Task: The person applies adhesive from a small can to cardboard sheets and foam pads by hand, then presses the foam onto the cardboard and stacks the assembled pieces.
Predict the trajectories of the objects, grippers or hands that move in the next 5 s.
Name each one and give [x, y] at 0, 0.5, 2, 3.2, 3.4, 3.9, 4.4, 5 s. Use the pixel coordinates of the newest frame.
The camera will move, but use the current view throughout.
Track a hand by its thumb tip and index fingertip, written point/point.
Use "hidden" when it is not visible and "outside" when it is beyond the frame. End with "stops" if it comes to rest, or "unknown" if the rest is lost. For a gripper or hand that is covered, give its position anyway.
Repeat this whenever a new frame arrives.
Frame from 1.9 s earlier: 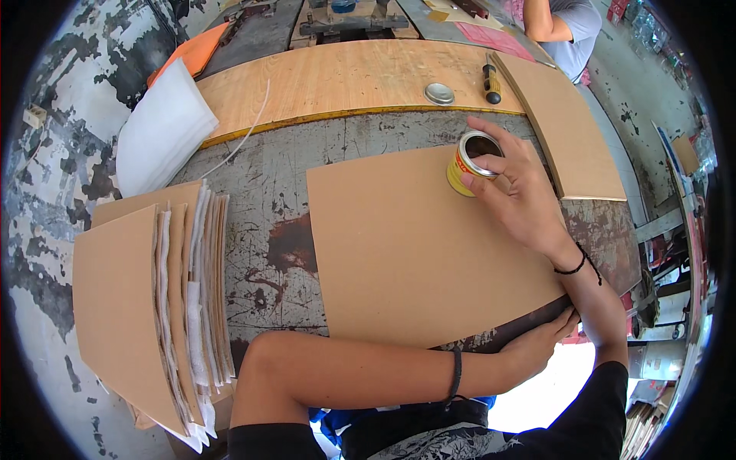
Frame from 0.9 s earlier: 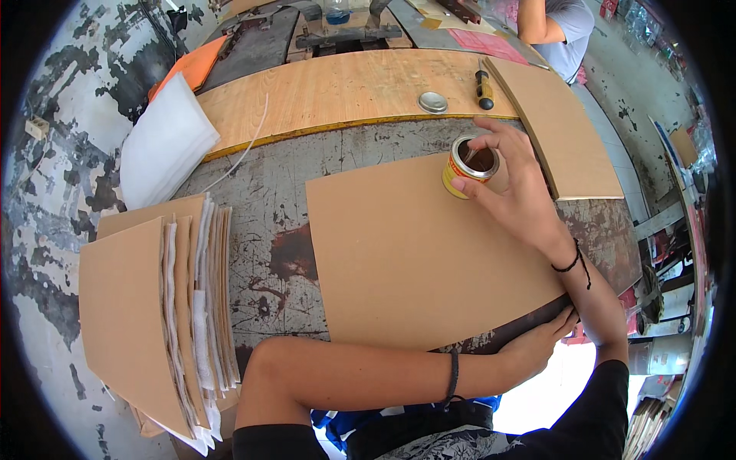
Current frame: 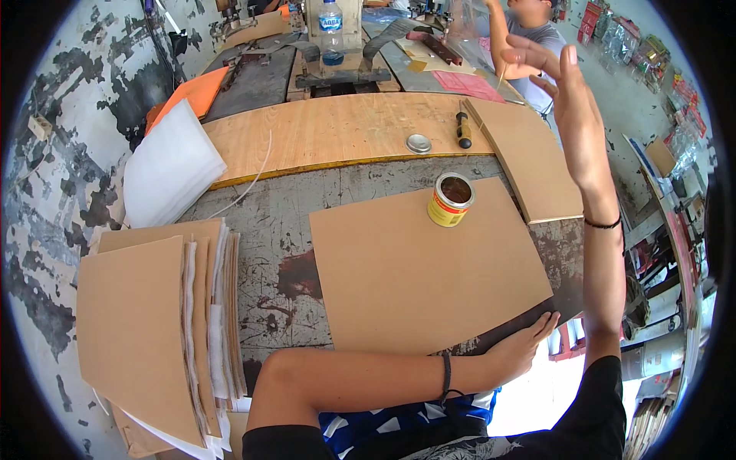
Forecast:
left hand: [514, 360]/[516, 344] [516, 359]/[518, 343] [517, 358]/[520, 344] [514, 366]/[531, 344] [503, 376]/[518, 357] [516, 371]/[515, 360] [521, 364]/[520, 358] [511, 403]/[518, 393]
right hand: [570, 47]/[507, 54] outside/[483, 6] [456, 283]/[436, 257] [522, 304]/[502, 275] [530, 308]/[510, 280] [547, 309]/[531, 284] [559, 309]/[549, 288] [508, 217]/[506, 174]

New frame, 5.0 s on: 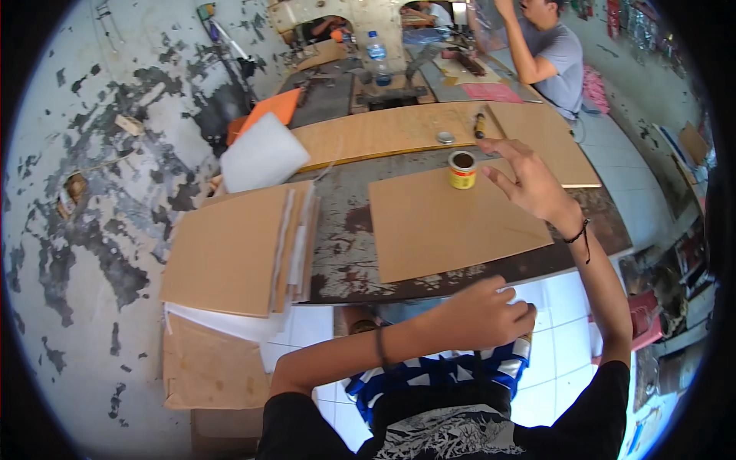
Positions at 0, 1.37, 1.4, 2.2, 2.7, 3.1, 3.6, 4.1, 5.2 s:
small yellow adhesive can: [462, 170] [462, 170] [462, 170] [499, 137] stops
white ribbed foam sheet: [262, 155] [262, 155] [262, 155] [275, 107] [310, 24] [378, 84] [447, 93] [453, 109] [462, 185]
left hand: [513, 321]/[517, 309] [289, 146]/[285, 147] [286, 143]/[282, 145] [248, 108]/[245, 105] [251, 6]/[248, 8] [273, 16]/[276, 16] [309, 65]/[314, 66] [323, 95]/[319, 92] [386, 212]/[382, 198]
right hand: [491, 169]/[486, 141] [494, 168]/[499, 130] [478, 176]/[480, 131] [495, 145]/[500, 111] [477, 160]/[471, 127] [475, 167]/[463, 149] [567, 107]/[543, 100] [551, 151]/[544, 127] [526, 180]/[521, 150]

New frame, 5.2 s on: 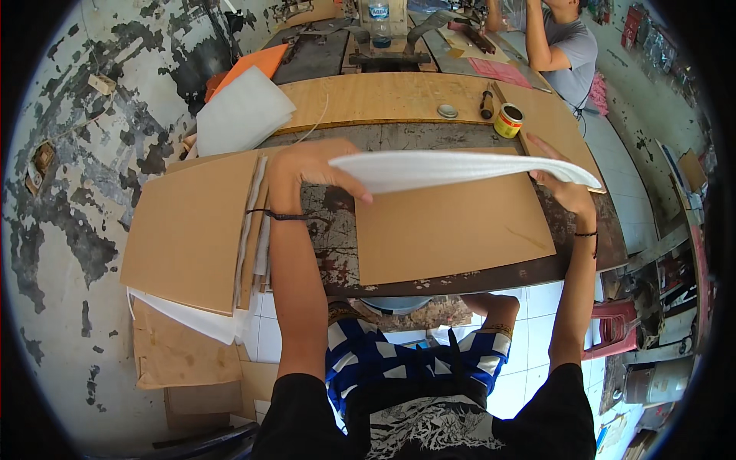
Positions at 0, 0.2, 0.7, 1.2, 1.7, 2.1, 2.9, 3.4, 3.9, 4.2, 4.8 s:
white ribbed foam sheet: [460, 168] [457, 163] [439, 193] [444, 208] [438, 217] [441, 219] [440, 214] [442, 221] [439, 218] [439, 219] [448, 217]
left hand: [369, 191]/[364, 173] [327, 158]/[373, 167] [376, 172]/[369, 153] [369, 175]/[368, 157] [363, 181]/[362, 160] [364, 179]/[364, 159] [363, 171]/[359, 157] [364, 171]/[362, 158] [363, 168]/[360, 155] [356, 168]/[356, 157] [346, 168]/[347, 156]
right hand: [529, 171]/[528, 138] [526, 178]/[523, 147] [526, 186]/[517, 150] [548, 168]/[544, 134] [474, 184]/[479, 140] [476, 193]/[480, 147] [481, 182]/[481, 129] [392, 182]/[371, 148] [440, 193]/[411, 152] [494, 218]/[466, 175] [568, 262]/[558, 226]

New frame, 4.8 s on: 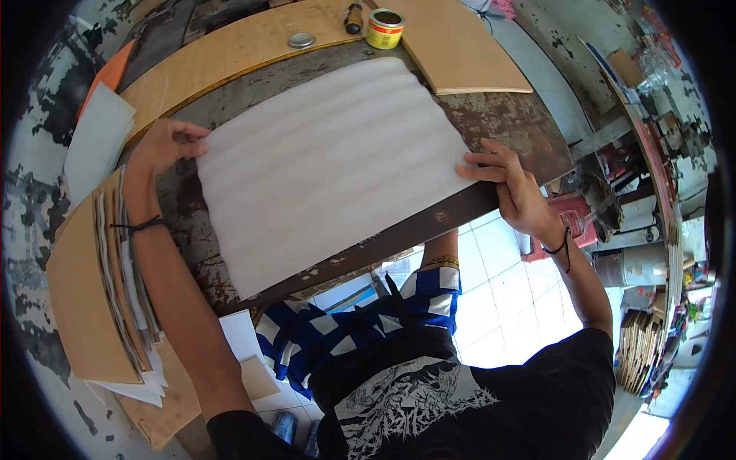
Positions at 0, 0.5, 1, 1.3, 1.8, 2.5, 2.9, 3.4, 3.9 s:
left hand: [204, 151]/[204, 136] [205, 154]/[204, 137] [216, 142]/[216, 132] [235, 150]/[222, 142] [246, 161]/[232, 132] [280, 162]/[249, 134] [277, 168]/[245, 130] [270, 170]/[250, 128] [268, 174]/[248, 132]
right hand: [505, 183]/[482, 144] [507, 181]/[494, 156] [504, 182]/[489, 153] [502, 192]/[487, 162] [487, 188]/[485, 159] [483, 176]/[485, 147] [304, 197]/[276, 138] [291, 209]/[264, 144] [287, 198]/[268, 134]

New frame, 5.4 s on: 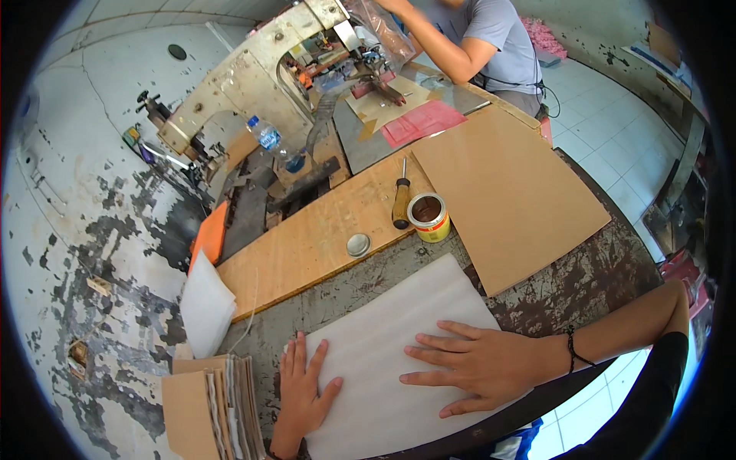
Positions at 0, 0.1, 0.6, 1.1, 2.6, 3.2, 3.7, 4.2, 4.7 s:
left hand: [342, 379]/[325, 343] [343, 380]/[326, 343] [347, 377]/[330, 340] [336, 367]/[326, 336] [500, 408]/[510, 379] [330, 380]/[310, 359] [351, 385]/[347, 364] [445, 420]/[454, 389] [478, 415]/[499, 379]
right hand: [444, 412]/[403, 374] [444, 413]/[403, 374] [449, 408]/[410, 371] [450, 376]/[413, 337] [453, 324]/[427, 305] [459, 323]/[431, 304] [458, 319]/[432, 299] stops

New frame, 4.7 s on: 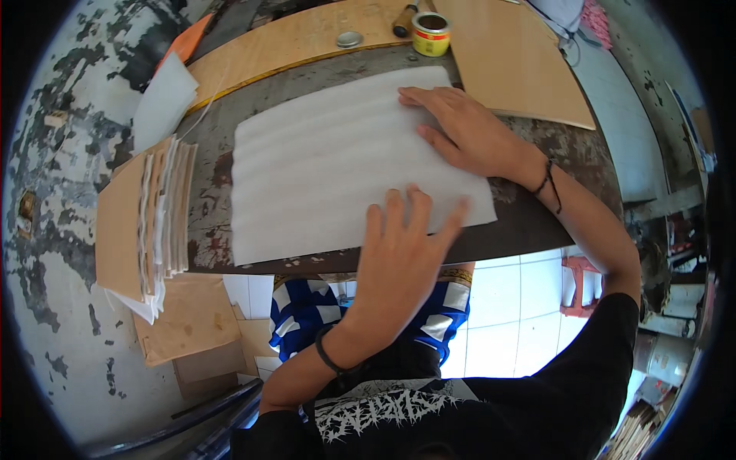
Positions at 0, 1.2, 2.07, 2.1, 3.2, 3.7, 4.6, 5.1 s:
brown cardboard sheet: hidden hidden hidden hidden [150, 224] [147, 222] [103, 256] [102, 249]
white ribbed foam sheet: [354, 163] [346, 167] [250, 168] [239, 167] hidden hidden hidden hidden
left hand: [425, 241]/[460, 198] [228, 212]/[234, 228] [146, 250]/[135, 210] [139, 259]/[126, 220] [96, 267]/[97, 259] [101, 260]/[98, 254] [154, 254]/[143, 227] [155, 263]/[144, 237]
right hand: [423, 128]/[405, 94] [442, 120]/[439, 63] [432, 79]/[428, 30] [422, 83]/[417, 37] [146, 210]/[130, 208] [102, 193]/[66, 200] [164, 191]/[130, 183] [161, 202]/[133, 203]

